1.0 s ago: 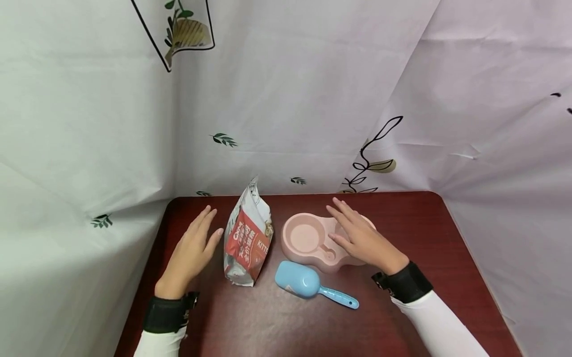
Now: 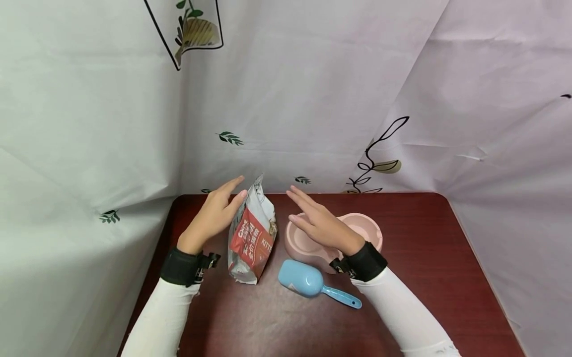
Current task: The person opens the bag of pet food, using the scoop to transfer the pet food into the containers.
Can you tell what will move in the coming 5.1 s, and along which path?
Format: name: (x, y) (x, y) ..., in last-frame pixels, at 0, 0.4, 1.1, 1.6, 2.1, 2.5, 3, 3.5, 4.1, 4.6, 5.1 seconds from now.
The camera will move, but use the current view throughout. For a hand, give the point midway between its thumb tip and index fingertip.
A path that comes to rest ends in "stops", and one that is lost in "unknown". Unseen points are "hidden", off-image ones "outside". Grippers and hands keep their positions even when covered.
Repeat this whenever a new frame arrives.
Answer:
red and white pet food bag: (252, 236) (252, 236) (254, 237) (253, 238) (252, 240) (253, 250) stops
left hand: (245, 186) (253, 185) (254, 185) (253, 185) (257, 189) (258, 200) stops
right hand: (290, 206) (273, 204) (261, 205) (255, 207) (255, 209) (257, 220) (260, 210) (262, 205) stops

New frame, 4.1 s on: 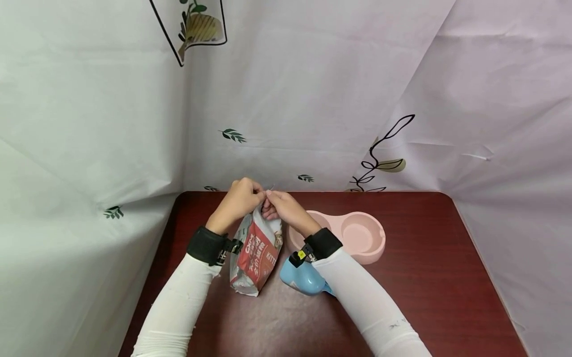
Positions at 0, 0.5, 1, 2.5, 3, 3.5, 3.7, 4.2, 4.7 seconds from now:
left hand: (265, 197) (266, 197) (265, 198) (264, 199) (264, 207) (263, 206) (263, 206) (257, 209) (254, 206)
right hand: (265, 201) (266, 202) (269, 203) (266, 203) (271, 205) (270, 206) (268, 208) (266, 210) (276, 212)

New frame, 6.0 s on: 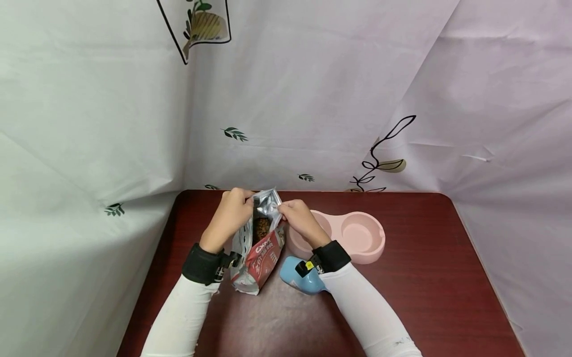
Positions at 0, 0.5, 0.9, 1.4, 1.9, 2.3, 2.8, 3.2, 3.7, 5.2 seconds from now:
red and white pet food bag: (259, 245) (259, 245) (257, 244) (257, 243) (257, 243) (257, 243) (256, 243) (257, 243) (258, 244) (252, 236)
left hand: (256, 197) (249, 196) (251, 199) (247, 211) (249, 224) (247, 221) (244, 222) (241, 223) (233, 223) (227, 213)
right hand: (285, 215) (289, 217) (287, 216) (277, 228) (278, 229) (276, 230) (276, 230) (280, 231) (290, 233) (275, 219)

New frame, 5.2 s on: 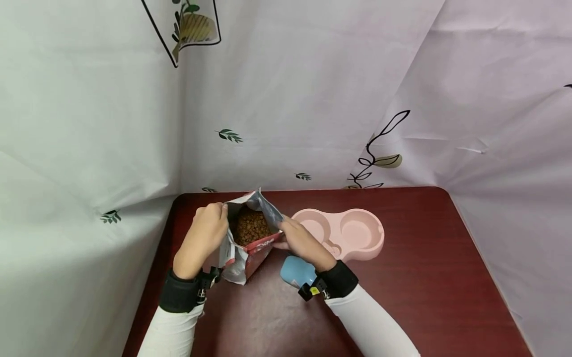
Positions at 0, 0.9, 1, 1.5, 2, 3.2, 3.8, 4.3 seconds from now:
red and white pet food bag: (250, 237) (240, 223) (243, 223) (252, 228) (249, 233) stops
light blue plastic scoop: (305, 275) (305, 275) (305, 275) (305, 275) (305, 275) (305, 275) (305, 275) (322, 283)
left hand: (224, 215) (228, 204) (231, 206) (246, 215) (261, 237) (256, 231) (259, 229) (261, 232)
right hand: (273, 219) (267, 221) (269, 225) (284, 245) (297, 259) (302, 262) (343, 291) (337, 291)

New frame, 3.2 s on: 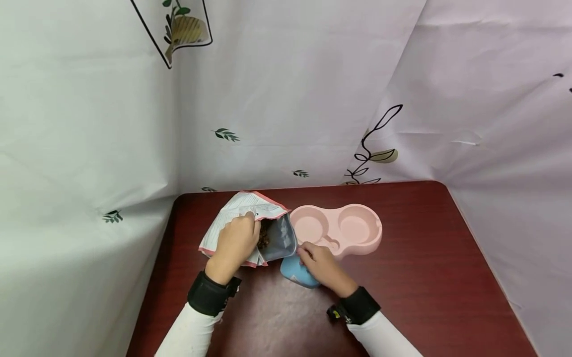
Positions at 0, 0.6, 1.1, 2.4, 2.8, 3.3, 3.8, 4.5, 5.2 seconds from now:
light blue plastic scoop: (307, 276) (307, 276) (314, 273) (317, 289) (318, 291) (320, 292) (333, 276) stops
right hand: (299, 257) (341, 285) (335, 286) (341, 300) (340, 304) (342, 302) (353, 282) (368, 269) (346, 295)

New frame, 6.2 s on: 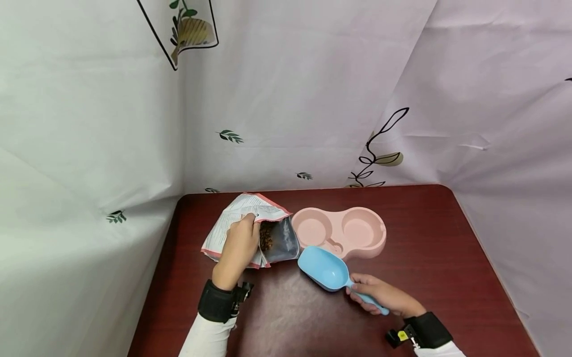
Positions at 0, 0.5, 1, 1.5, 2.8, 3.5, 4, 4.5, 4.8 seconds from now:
light blue plastic scoop: (334, 276) (333, 275) (322, 259) (309, 249) (293, 244) (283, 242) (280, 243) stops
right hand: (355, 295) (357, 291) (342, 271) (324, 258) (304, 252) (293, 251) (288, 251) stops

